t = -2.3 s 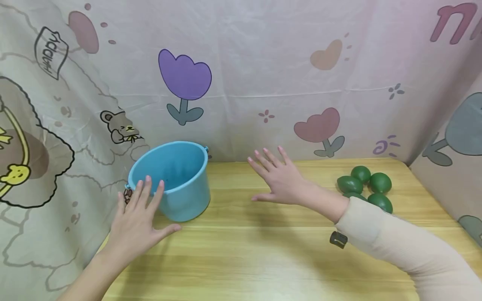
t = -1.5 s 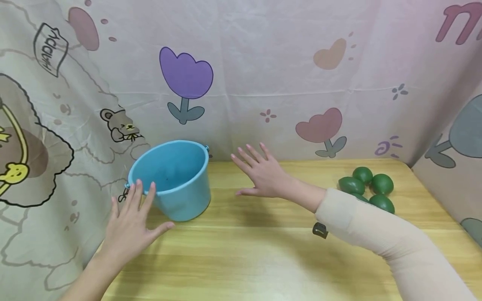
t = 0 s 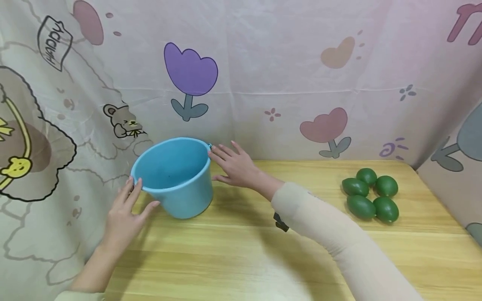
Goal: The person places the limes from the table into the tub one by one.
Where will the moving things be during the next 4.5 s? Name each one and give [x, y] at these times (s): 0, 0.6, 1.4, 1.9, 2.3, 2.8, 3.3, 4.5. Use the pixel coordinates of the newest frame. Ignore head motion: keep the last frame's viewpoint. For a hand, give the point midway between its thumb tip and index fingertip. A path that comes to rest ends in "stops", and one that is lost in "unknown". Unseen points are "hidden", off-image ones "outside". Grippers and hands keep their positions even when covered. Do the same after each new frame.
blue plastic tub: [175, 176] [175, 176] [179, 177] [180, 179] [182, 179] [186, 179] [190, 180] [205, 182]
left hand: [141, 194] [138, 192] [139, 192] [138, 192] [140, 191] [144, 194] [150, 195] [165, 196]
right hand: [205, 166] [205, 164] [205, 167] [207, 173] [207, 175] [211, 176] [217, 176] [232, 179]

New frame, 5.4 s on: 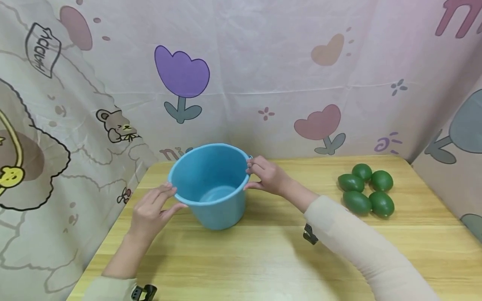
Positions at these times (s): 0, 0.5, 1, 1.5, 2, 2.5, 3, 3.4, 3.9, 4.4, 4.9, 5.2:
blue plastic tub: [212, 186] [222, 187] [228, 188] [236, 190] [245, 190] [255, 190] [263, 190] [267, 190] [275, 191] [279, 193] [285, 196] [286, 198]
left hand: [173, 200] [185, 202] [190, 203] [199, 203] [209, 202] [218, 201] [226, 200] [230, 199] [236, 199] [239, 200] [244, 205] [246, 207]
right hand: [241, 182] [253, 183] [260, 186] [270, 189] [280, 191] [290, 194] [298, 196] [304, 196] [312, 199] [317, 203] [325, 210] [326, 213]

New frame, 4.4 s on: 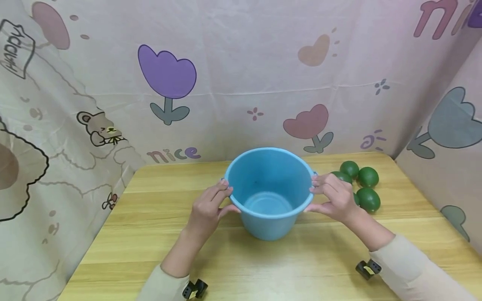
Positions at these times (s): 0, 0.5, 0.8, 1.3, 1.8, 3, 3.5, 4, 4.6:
blue plastic tub: [270, 193] [275, 196] [277, 198] [279, 201] stops
left hand: [230, 202] [235, 206] [236, 208] [239, 213] stops
right hand: [307, 202] [314, 209] [316, 211] [319, 214] [320, 216] [323, 213] [330, 206] [336, 197] [337, 190]

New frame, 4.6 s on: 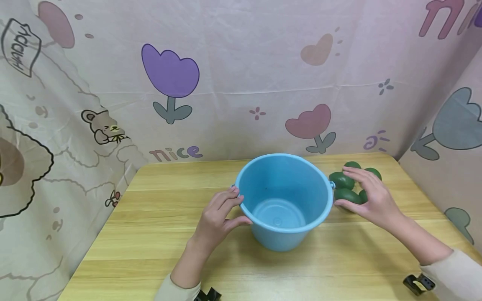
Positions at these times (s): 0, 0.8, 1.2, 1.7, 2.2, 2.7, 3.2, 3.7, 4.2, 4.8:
right hand: [339, 190] [338, 185] [339, 185] [339, 189] [338, 191] [338, 197] [333, 201] [334, 199] [334, 197] [339, 194]

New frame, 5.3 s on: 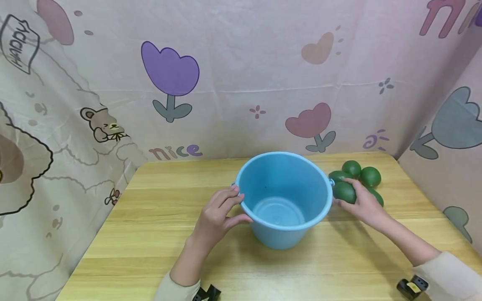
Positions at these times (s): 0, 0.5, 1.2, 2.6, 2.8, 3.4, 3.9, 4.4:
green lime: [344, 192] [346, 185] [348, 176] [339, 159] [337, 157] [321, 157] [307, 164] [297, 169]
right hand: [339, 190] [340, 183] [342, 173] [333, 156] [330, 155] [314, 157] [299, 166] [291, 173]

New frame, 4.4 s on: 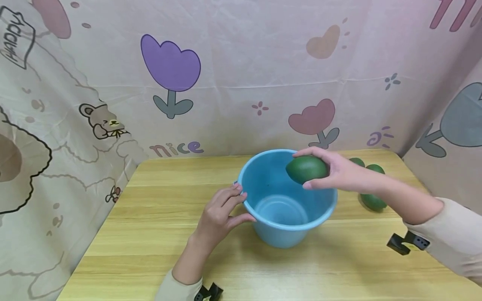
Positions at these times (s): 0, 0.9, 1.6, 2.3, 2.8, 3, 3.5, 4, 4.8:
green lime: [307, 170] [293, 180] [280, 210] stops
right hand: [296, 172] [282, 185] [284, 173] [292, 162] [302, 157] [307, 153] [317, 149] [326, 148] [341, 147]

